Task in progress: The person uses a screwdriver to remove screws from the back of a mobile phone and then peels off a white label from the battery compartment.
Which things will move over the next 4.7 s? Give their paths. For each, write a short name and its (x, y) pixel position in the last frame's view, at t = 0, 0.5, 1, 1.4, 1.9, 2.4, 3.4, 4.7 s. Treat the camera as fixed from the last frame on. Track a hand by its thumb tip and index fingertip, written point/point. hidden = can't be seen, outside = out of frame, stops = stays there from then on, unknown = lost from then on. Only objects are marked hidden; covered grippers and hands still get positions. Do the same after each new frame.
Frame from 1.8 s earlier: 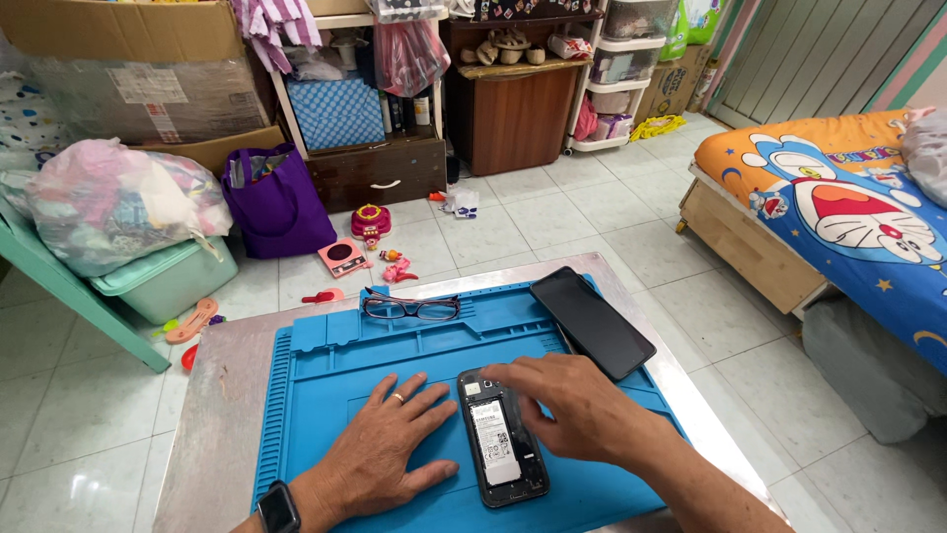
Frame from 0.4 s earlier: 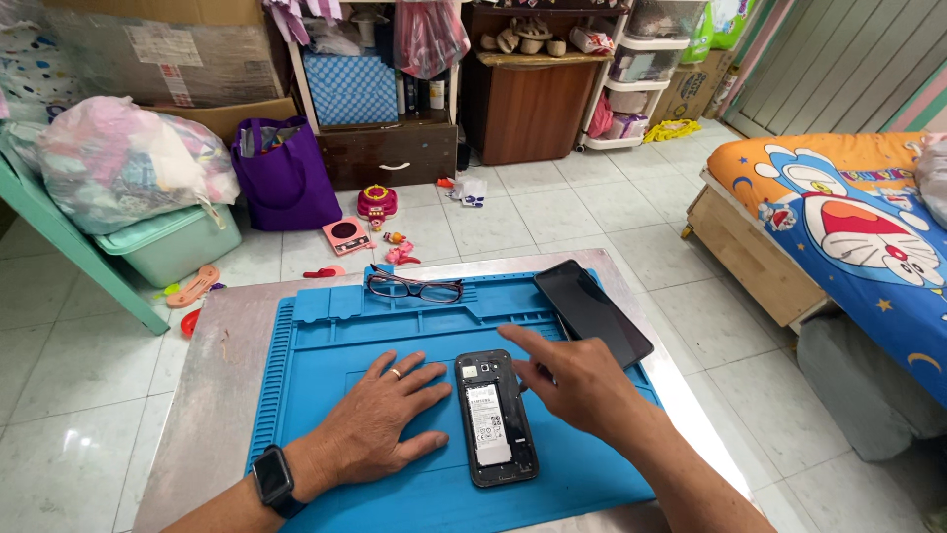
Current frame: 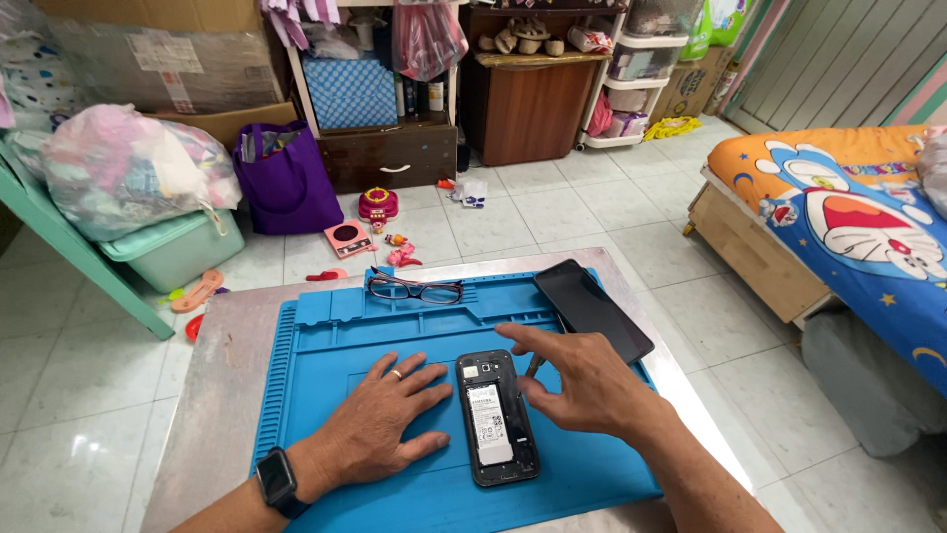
right hand: (520, 384)/(497, 329) (518, 373)/(491, 341) (522, 363)/(506, 324) (520, 377)/(484, 344) (510, 374)/(496, 336) (506, 375)/(499, 345) (519, 379)/(489, 350) (519, 372)/(506, 334)

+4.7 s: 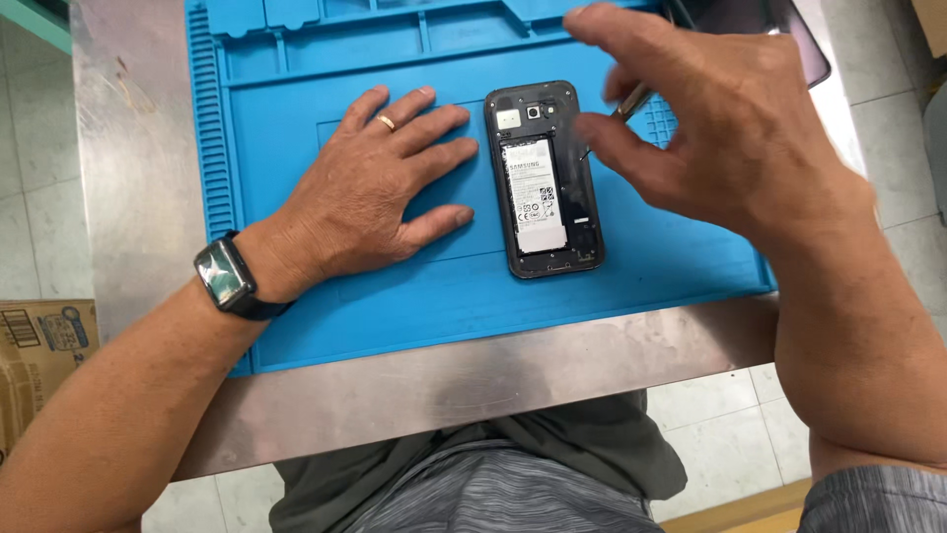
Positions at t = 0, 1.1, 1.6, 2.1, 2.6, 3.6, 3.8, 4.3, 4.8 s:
small brass screwdriver: (633, 101) (603, 229) (584, 225) hidden hidden hidden hidden hidden hidden
left hand: (465, 218)/(473, 147) (466, 210)/(471, 142) (479, 193)/(487, 117) (468, 177)/(476, 98) (455, 176)/(465, 93) (459, 227)/(469, 167) stops
right hand: (589, 111)/(578, 30) (619, 170)/(573, 192) (596, 179)/(577, 197) (593, 218)/(550, 228) (556, 178)/(525, 172) (539, 231)/(505, 195) (541, 264)/(490, 226) (540, 253)/(519, 224) (530, 253)/(508, 206)

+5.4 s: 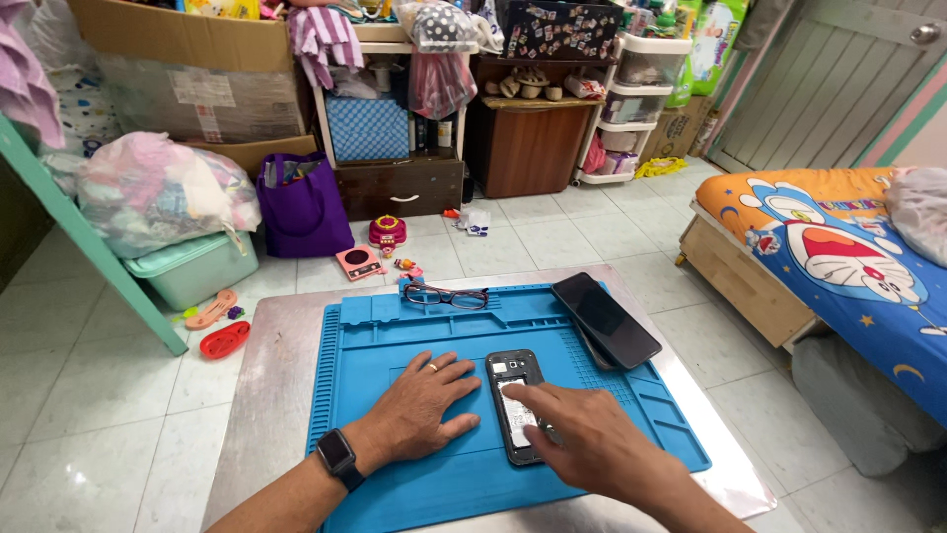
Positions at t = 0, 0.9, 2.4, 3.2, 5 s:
right hand: (528, 432)/(506, 393) (542, 421)/(511, 399) (547, 409)/(515, 406) (551, 414)/(512, 409) (551, 442)/(530, 418)

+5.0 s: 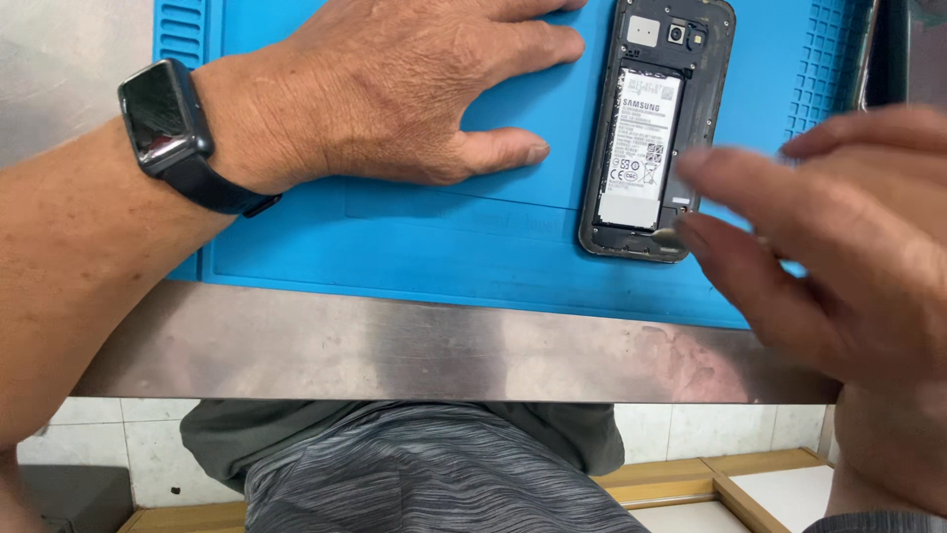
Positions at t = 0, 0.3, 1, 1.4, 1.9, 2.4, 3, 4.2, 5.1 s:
black phone with exposed battery: (654, 127) (654, 127) (654, 127) (654, 127) (654, 127) (654, 127) (664, 123) (634, 43) (646, 49)
small brass screwdriver: (725, 241) (727, 268) (698, 236) hidden hidden hidden hidden (854, 285) (810, 172)
right hand: (694, 237)/(683, 176) (691, 242)/(690, 172) (674, 248)/(680, 196) (703, 192)/(708, 131) (776, 210)/(735, 130) (793, 254)/(763, 243) (717, 293)/(670, 302) (919, 265)/outside (892, 105)/(817, 122)

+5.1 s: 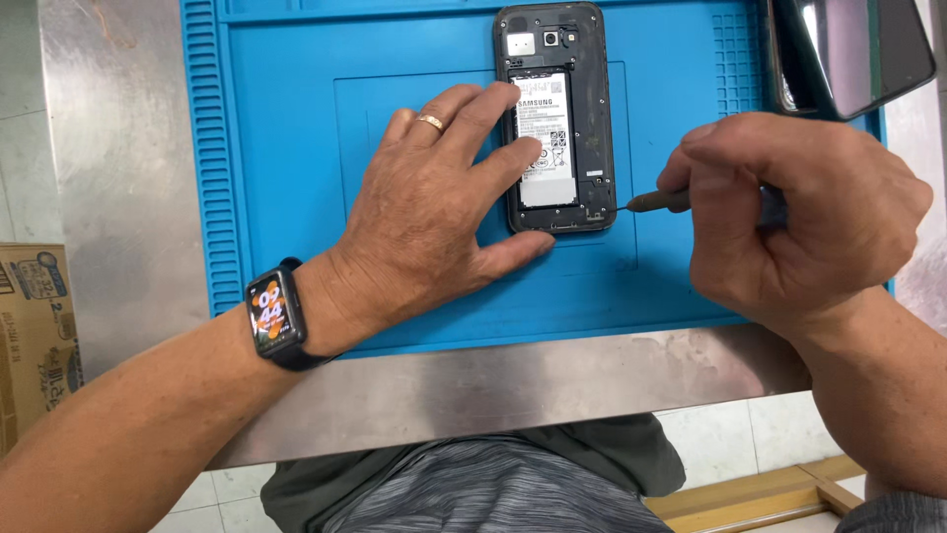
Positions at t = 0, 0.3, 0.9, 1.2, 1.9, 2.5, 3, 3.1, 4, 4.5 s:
small brass screwdriver: (695, 198) (691, 192) (661, 198) (661, 200) (663, 196) (663, 195) (683, 159) (689, 149) (731, 73) hidden
left hand: (540, 244)/(528, 149) (542, 242)/(527, 146) (544, 245)/(526, 134) (542, 244)/(524, 134) (541, 242)/(525, 134) (541, 242)/(528, 133) (542, 242)/(526, 133) (540, 240)/(526, 132) (579, 174)/(554, 19) (528, 352)/(523, 287)
right hand: (738, 135)/(690, 157) (715, 131)/(680, 138) (697, 152)/(659, 166) (694, 151)/(654, 174) (696, 152)/(655, 173) (698, 146)/(656, 171) (677, 169)/(635, 189) (647, 173)/(633, 176) (762, 50)/outside (569, 304)/(556, 290)

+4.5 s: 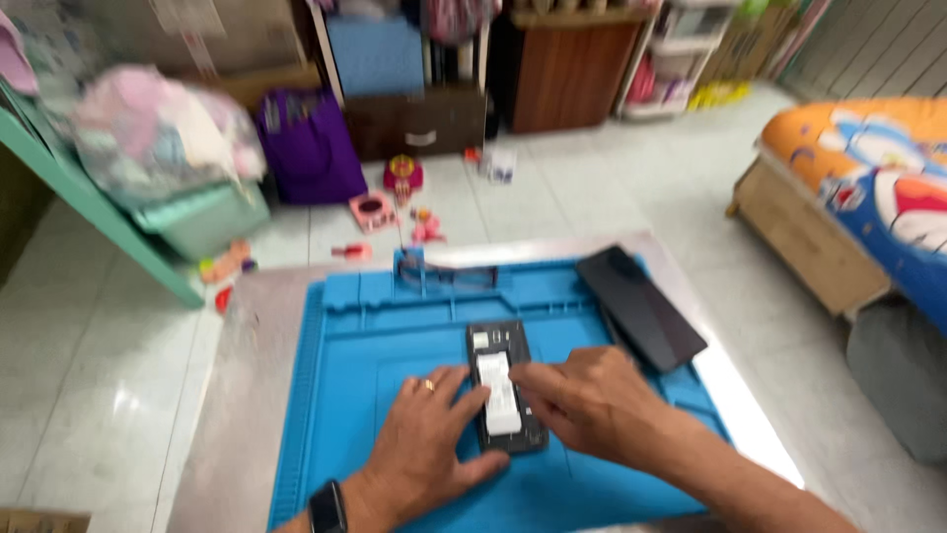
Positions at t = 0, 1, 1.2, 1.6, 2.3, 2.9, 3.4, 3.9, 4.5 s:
left hand: (502, 461)/(490, 389) (502, 413)/(484, 347) (500, 413)/(484, 348) (500, 414)/(484, 348) (506, 431)/(473, 326) (507, 433)/(477, 328) (504, 423)/(477, 331) (505, 423)/(479, 336) (508, 433)/(474, 329)
right hand: (528, 396)/(511, 380) (518, 407)/(511, 392) (530, 419)/(492, 404) (530, 404)/(497, 382) (524, 403)/(505, 366) (528, 411)/(498, 384) (532, 428)/(497, 420) (539, 414)/(503, 406) (531, 408)/(503, 389)

